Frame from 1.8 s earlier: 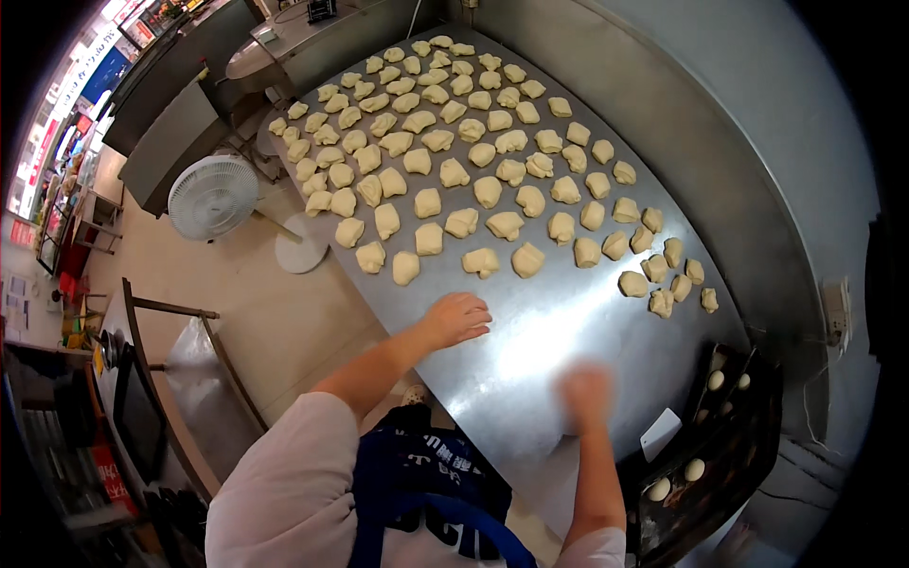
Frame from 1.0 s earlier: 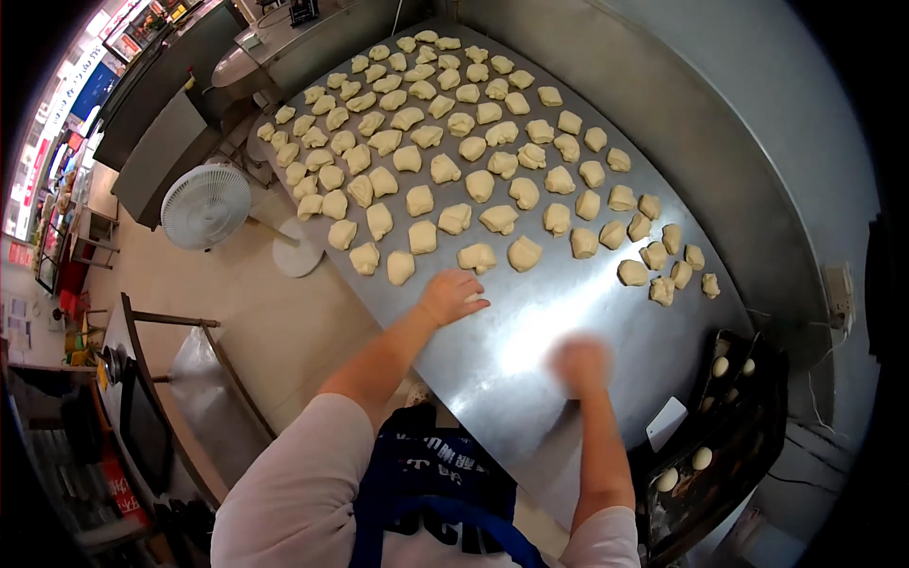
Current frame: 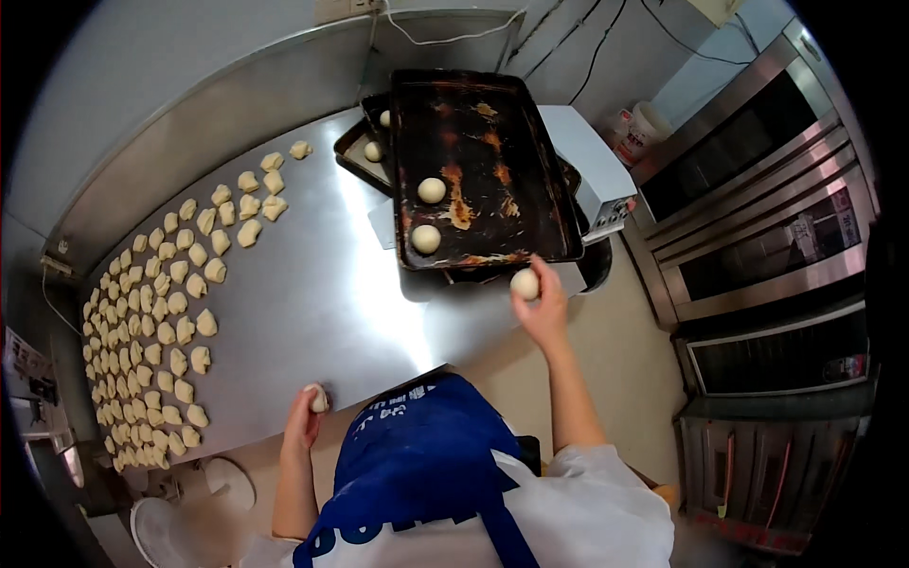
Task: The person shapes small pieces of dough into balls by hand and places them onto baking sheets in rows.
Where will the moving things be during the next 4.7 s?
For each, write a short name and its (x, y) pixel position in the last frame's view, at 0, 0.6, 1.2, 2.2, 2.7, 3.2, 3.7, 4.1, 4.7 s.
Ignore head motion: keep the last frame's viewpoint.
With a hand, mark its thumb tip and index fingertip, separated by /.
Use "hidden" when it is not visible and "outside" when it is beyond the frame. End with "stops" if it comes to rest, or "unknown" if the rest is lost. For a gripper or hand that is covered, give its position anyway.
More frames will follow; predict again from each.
dough ball: (318, 400) (479, 240) (489, 238) stops
dough ball: (525, 284) (539, 239) hidden (548, 238) stops
piece of dough: (249, 233) (249, 233) (249, 233) (249, 233) (249, 233) (249, 233) (253, 233) (255, 241) (256, 388)
left hand: (313, 389)/(318, 383) (484, 254)/(472, 227) (464, 272)/(453, 244) (305, 404)/(287, 386) (276, 368)/(267, 360) (274, 375)/(264, 370) (264, 243)/(251, 227) (261, 249)/(257, 237) (274, 398)/(265, 386)
right hand: (517, 293)/(530, 263) (534, 251)/(539, 219) (450, 204)/(447, 176) (414, 268)/(410, 255) (314, 304)/(311, 286) (280, 223)/(273, 212) (298, 262)/(296, 241) (349, 328)/(344, 310) (359, 361)/(360, 344)

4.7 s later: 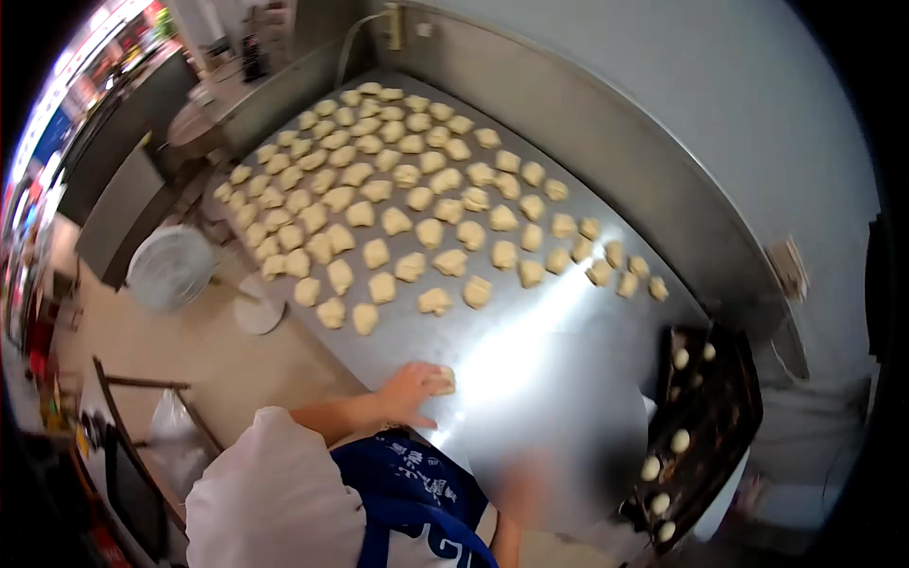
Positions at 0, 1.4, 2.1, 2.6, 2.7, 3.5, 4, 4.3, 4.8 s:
piece of dough: (442, 381) hidden hidden hidden (475, 363) (468, 369) (464, 372) hidden hidden
left hand: (437, 398)/(445, 383) (476, 377)/(468, 371) (490, 393)/(488, 385) (496, 389)/(488, 385) (483, 372)/(475, 367) (491, 397)/(481, 388) (457, 381)/(462, 363) (442, 424)/(438, 405) (446, 390)/(437, 381)
right hand: (514, 457)/(527, 448) (541, 400)/(549, 398) (509, 394)/(515, 388) (514, 375)/(521, 375) (530, 373)/(537, 373) (492, 359)/(504, 360) (521, 355)/(535, 340) (499, 444)/(509, 451) (508, 417)/(521, 419)

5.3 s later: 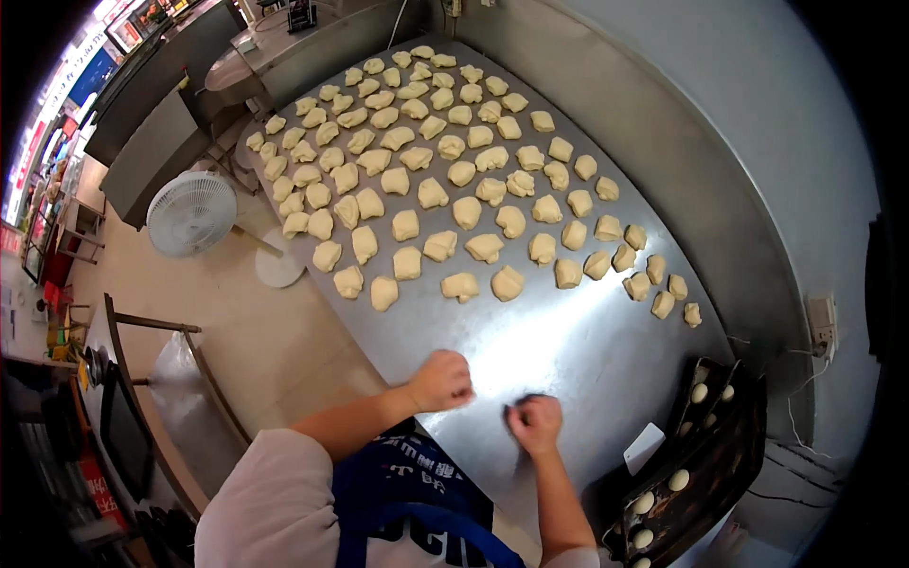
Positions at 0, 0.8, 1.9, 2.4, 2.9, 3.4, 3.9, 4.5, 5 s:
piece of dough: hidden (441, 388) hidden (468, 361) hidden hidden hidden (456, 327) (441, 329)
left hand: (474, 390)/(464, 382) (446, 401)/(452, 381) (477, 392)/(470, 384) (471, 377)/(478, 353) (484, 399)/(484, 385) (477, 401)/(475, 385) (478, 374)/(470, 363) (465, 338)/(466, 322) (434, 340)/(454, 318)
right hand: (520, 403)/(533, 409) (544, 434)/(552, 425) (530, 391)/(538, 395) (561, 383)/(573, 373) (506, 406)/(517, 414) (514, 400)/(520, 405) (522, 386)/(529, 390) (540, 381)/(555, 376) (524, 396)/(533, 377)

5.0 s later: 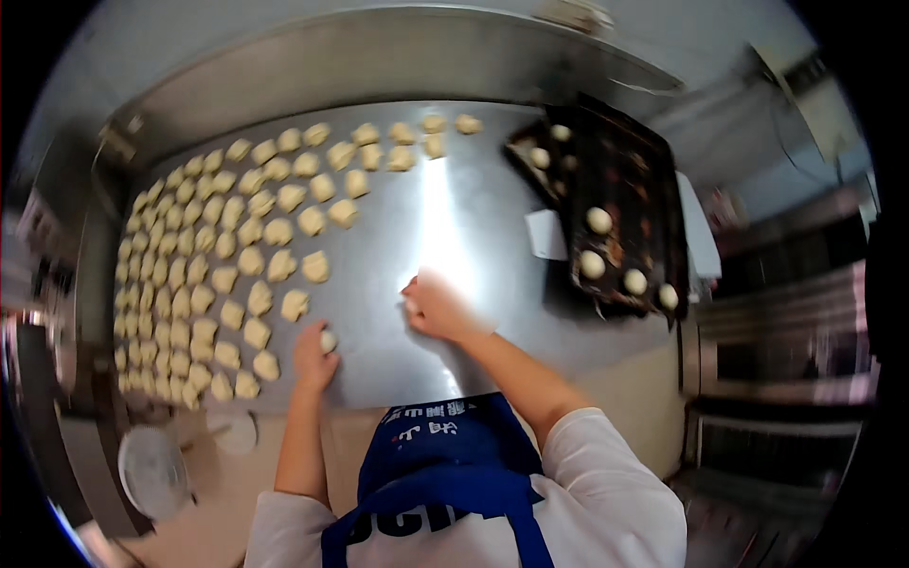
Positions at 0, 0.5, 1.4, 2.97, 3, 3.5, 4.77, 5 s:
piece of dough: (412, 305) (617, 225) (608, 183) stops
piece of dough: (327, 341) (381, 314) (604, 155) stops
piece of dough: (467, 125) (467, 125) (467, 125) (509, 249) (505, 263) (534, 296) hidden hidden
left hand: (336, 352)/(329, 325) (385, 313)/(375, 300) (596, 165)/(600, 143) (432, 328)/(413, 292) (435, 321)/(414, 285) (466, 191)/(454, 156) (409, 336)/(399, 325) (398, 313)/(390, 308)
right hand: (423, 313)/(412, 297) (603, 231)/(615, 209) (633, 256)/(638, 231) (506, 263)/(511, 239) (505, 274)/(510, 251) (528, 316)/(533, 293) (504, 336)/(501, 320) (485, 285)/(485, 272)

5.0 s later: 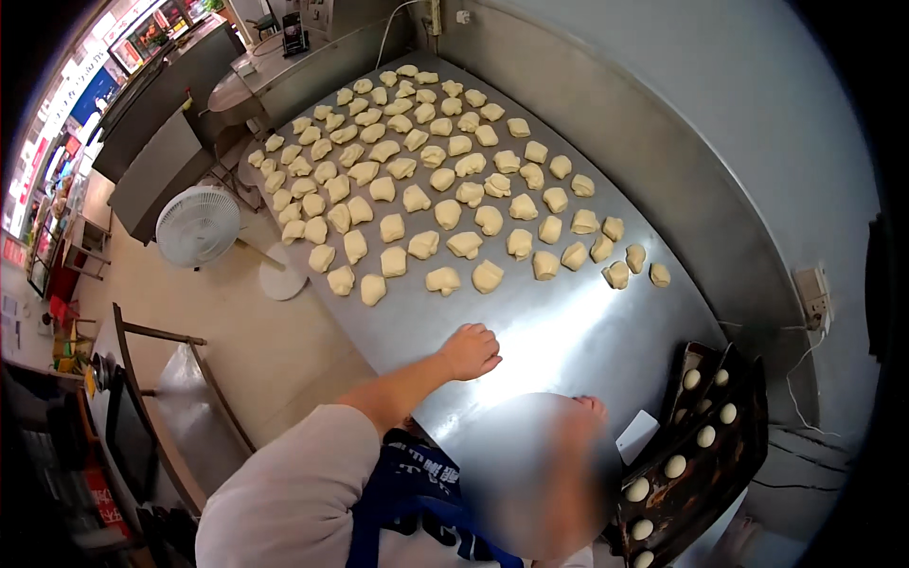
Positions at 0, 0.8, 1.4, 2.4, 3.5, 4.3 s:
piece of dough: hidden hidden (479, 353) (462, 361) hidden (424, 381)
left hand: (495, 364)/(494, 354) (502, 362)/(492, 361) (496, 350)/(490, 346) (471, 372)/(469, 362) (492, 380)/(492, 370) (431, 399)/(432, 378)
right hand: (564, 414)/(574, 406) (525, 385)/(534, 390) (553, 378)/(558, 376) (545, 388)/(550, 390) (513, 353)/(524, 352) (513, 445)/(523, 444)

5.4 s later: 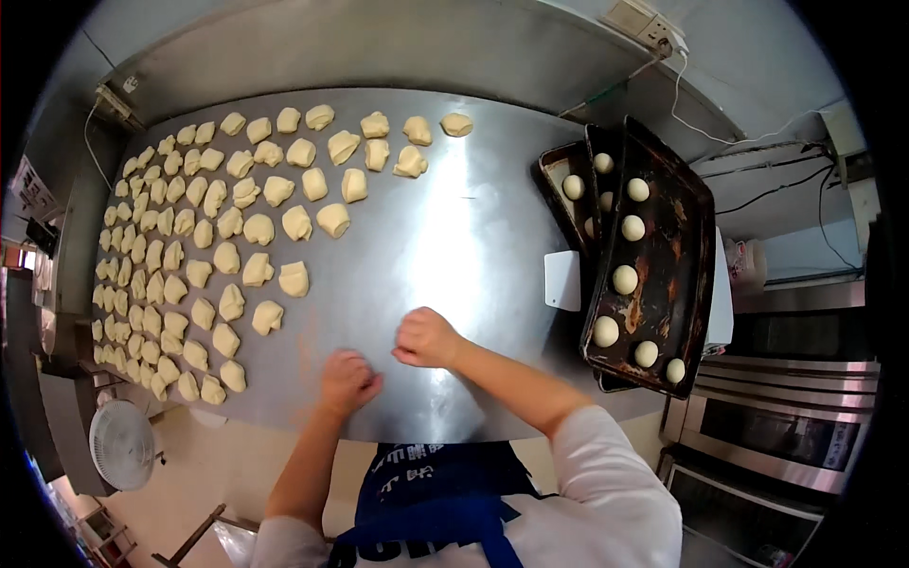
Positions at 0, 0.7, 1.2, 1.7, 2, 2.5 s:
piece of dough: hidden (454, 317) (449, 325) (432, 311) (437, 311) (446, 310)
piece of dough: hidden (320, 378) (328, 349) stops
left hand: (368, 360)/(356, 360) (336, 387)/(322, 368) (345, 347)/(332, 341) (346, 341)/(332, 340) (364, 360)/(352, 351) (346, 355)/(331, 327)
right hand: (397, 344)/(403, 335) (446, 326)/(451, 305) (437, 332)/(447, 322) (422, 323)/(427, 307) (407, 346)/(415, 338) (442, 327)/(437, 298)

